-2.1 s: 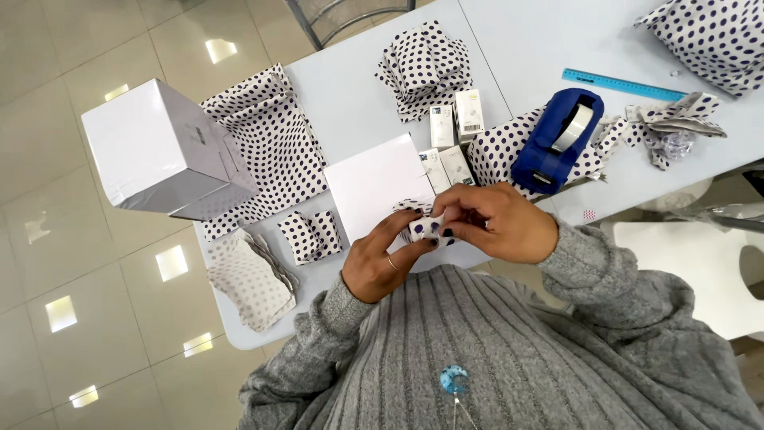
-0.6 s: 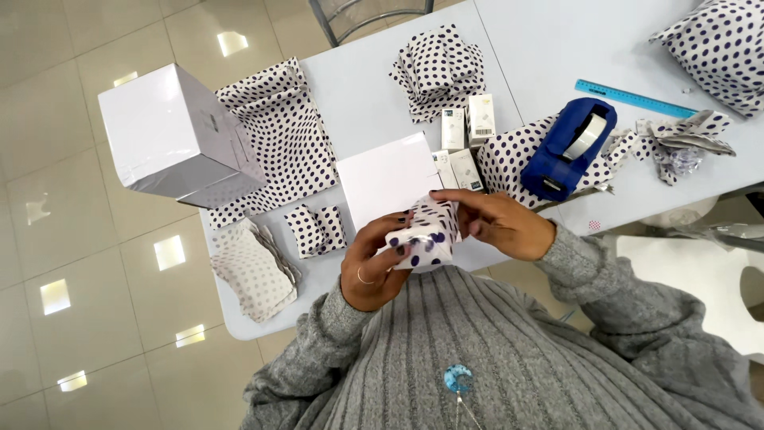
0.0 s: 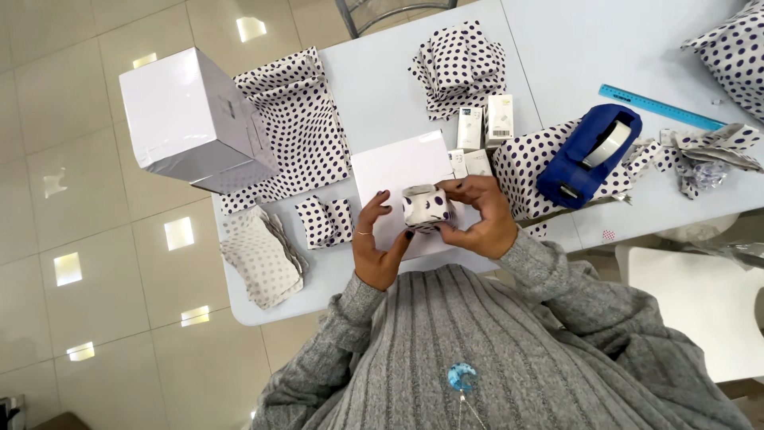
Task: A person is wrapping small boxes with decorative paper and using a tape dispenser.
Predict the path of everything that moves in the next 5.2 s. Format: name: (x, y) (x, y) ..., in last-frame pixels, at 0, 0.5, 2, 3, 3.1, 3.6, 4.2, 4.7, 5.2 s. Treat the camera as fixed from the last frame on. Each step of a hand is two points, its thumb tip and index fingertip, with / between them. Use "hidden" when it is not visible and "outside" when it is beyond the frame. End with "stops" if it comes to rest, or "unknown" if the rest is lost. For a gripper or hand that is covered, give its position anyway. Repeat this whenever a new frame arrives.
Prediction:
small box wrapped in polka-dot paper: (426, 208) (430, 210) (442, 207) (447, 206) (446, 206) (447, 205) (446, 204) (431, 209) (436, 215)
left hand: (407, 228)/(388, 209) (424, 224)/(421, 215) (428, 222)/(421, 217) (429, 216)/(420, 210) (427, 217)/(421, 210) (428, 215)/(421, 210) (432, 219)/(426, 212) (432, 222)/(422, 218) (437, 231)/(431, 224)
right hand: (435, 225)/(462, 189) (442, 217)/(443, 207) (588, 196)/(584, 196) (558, 205)/(554, 208) (557, 205)/(554, 206) (553, 206)/(556, 204) (512, 194)/(512, 187) (435, 201)/(415, 190) (444, 215)/(448, 203)

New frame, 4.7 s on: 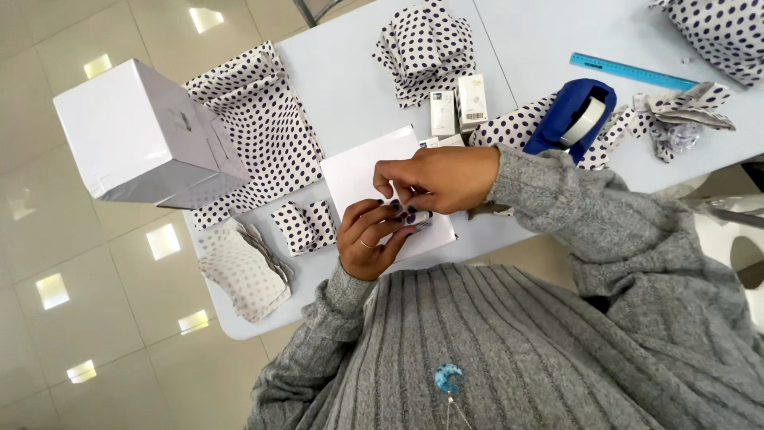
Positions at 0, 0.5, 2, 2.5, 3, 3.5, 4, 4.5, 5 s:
small box wrapped in polka-dot paper: (407, 215) (414, 219) (273, 225) (268, 226) (288, 236) stops
small white product box: (430, 143) (430, 143) hidden hidden hidden hidden (491, 144) (418, 192) (378, 207)
polka-dot wrapping paper sheet: (242, 269) (242, 269) (242, 269) (242, 269) (242, 269) (247, 267) (307, 194) (386, 198) (378, 206)
left hand: (411, 223)/(401, 221) (417, 233)/(411, 227) (300, 232)/(257, 215) (287, 227)/(256, 222) (279, 236)/(255, 228) (277, 280)/(275, 288) (332, 225)/(353, 222) (397, 257)/(398, 239) (384, 249)/(343, 222)
right hand: (411, 203)/(389, 195) (423, 215)/(426, 202) (453, 228)/(449, 206) (459, 226)/(456, 205) (459, 195)/(460, 172) (437, 177)/(452, 154) (533, 151)/(532, 126) (412, 179)/(406, 150) (403, 238)/(370, 166)

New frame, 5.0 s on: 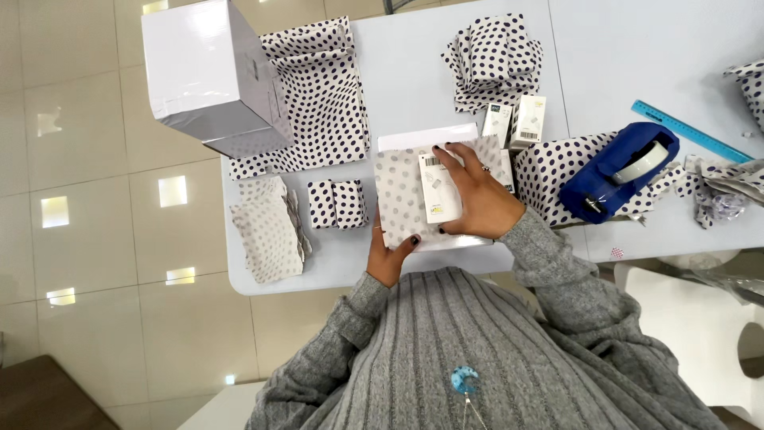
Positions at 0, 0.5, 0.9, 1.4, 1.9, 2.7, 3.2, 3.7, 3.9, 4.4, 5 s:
small white product box: (441, 186) (427, 183) (447, 184) (440, 190) (451, 191) (441, 178) (435, 176) (430, 173) (426, 176) stops
polka-dot wrapping paper sheet: (415, 197) (426, 191) (444, 189) (443, 189) (454, 190) (441, 193) (431, 178) (428, 172) (429, 171) (427, 175) (428, 179)
left hand: (420, 236)/(384, 202) (380, 212)/(372, 178) (457, 234)/(430, 176) (435, 218)/(444, 184) (448, 217)/(445, 182) (467, 257)/(402, 190) (436, 209)/(411, 171) (439, 210)/(409, 169) (463, 231)/(413, 170) (420, 204)/(429, 168) (425, 196)/(430, 166)
right hand: (446, 228)/(432, 150) (426, 226)/(420, 164) (433, 220)/(463, 144) (450, 205)/(452, 198) (501, 226)/(498, 218) (473, 207)/(474, 172) (465, 188)/(458, 168) (445, 200)/(444, 170) (445, 200)/(443, 167) (444, 202)/(440, 168) (422, 251)/(431, 179)

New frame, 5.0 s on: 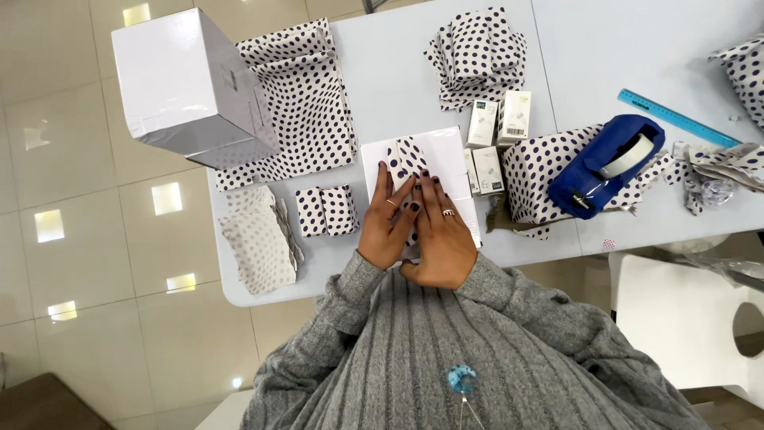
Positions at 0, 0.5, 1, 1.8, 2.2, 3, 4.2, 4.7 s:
small white product box: (409, 191) (416, 191) (429, 190) stops
polka-dot wrapping paper sheet: (409, 191) (416, 191) (429, 190) stops
left hand: (409, 206)/(413, 176) (408, 206)/(411, 179) (419, 204)/(424, 177) (421, 202)/(426, 175) (419, 202)/(424, 175) (422, 204)/(427, 178) (436, 214)/(421, 173) (437, 216)/(423, 173)
right hand: (410, 260)/(414, 188) (589, 199)/(595, 189) (591, 201)/(590, 201) (564, 213)/(566, 207) (561, 212)/(565, 207) (565, 206)/(562, 208) (430, 192)/(406, 164) (439, 191)/(440, 188)

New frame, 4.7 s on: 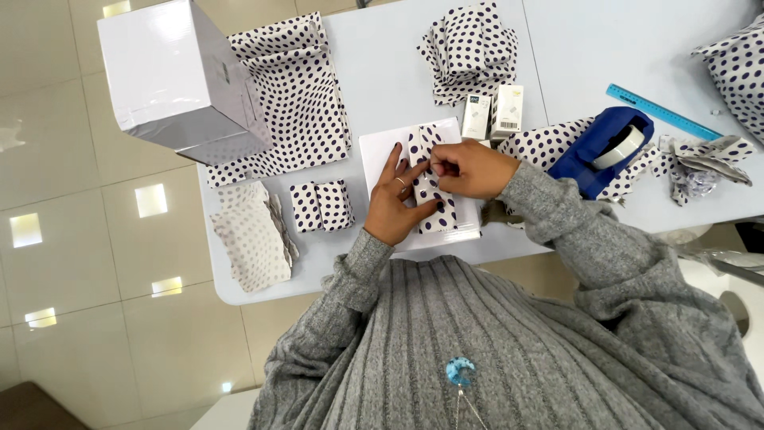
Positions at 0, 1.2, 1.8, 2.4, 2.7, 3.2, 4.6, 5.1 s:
small white product box: (431, 179) (427, 179) (439, 210) (456, 243) (460, 250) (460, 248) (473, 241) (473, 252)
polka-dot wrapping paper sheet: (431, 179) (427, 179) (439, 210) (456, 243) (460, 250) (460, 248) (473, 241) (473, 252)
left hand: (440, 204)/(426, 161) (408, 205)/(401, 173) (429, 234)/(409, 212) (435, 258)/(438, 254) (441, 271)/(447, 291) (443, 265)/(438, 259) (447, 280)/(465, 286) (448, 273)/(446, 278)
right hand: (441, 179)/(442, 176) (462, 191)/(452, 179) (460, 222)/(475, 200) (469, 258)/(477, 247) (478, 265)/(479, 284) (483, 264)/(493, 260) (498, 266)/(487, 287) (504, 266)/(504, 276)

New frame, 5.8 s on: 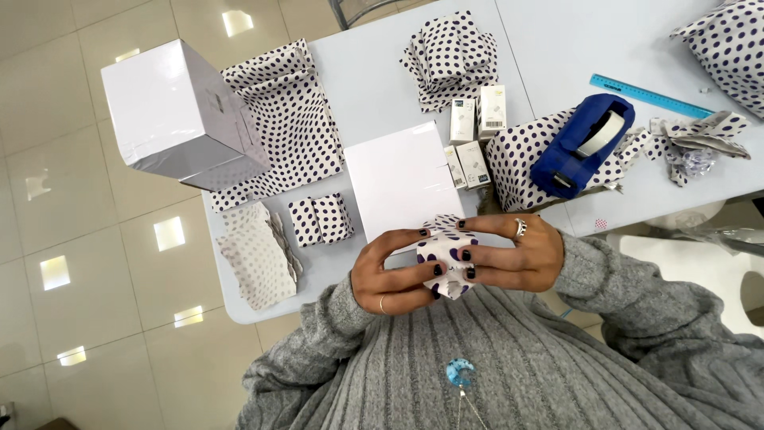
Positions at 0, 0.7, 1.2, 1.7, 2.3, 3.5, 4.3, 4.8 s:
small white product box: (446, 252) (445, 240) (455, 235) (474, 227) (482, 229) (476, 227) stops
polka-dot wrapping paper sheet: (446, 252) (445, 240) (455, 235) (474, 227) (482, 229) (476, 227) stops
left hand: (430, 283)/(436, 298) (429, 271)/(443, 278) (441, 254)/(449, 256) (457, 248)/(467, 251) (463, 249)/(474, 252) (457, 245)/(469, 247) stops
right hand: (473, 271)/(467, 280) (468, 265)/(461, 274) (474, 273)/(468, 237) (575, 185)/(574, 182) (578, 181)/(576, 183) (556, 191)/(555, 192) (561, 190)/(558, 191) (551, 192)/(547, 193)

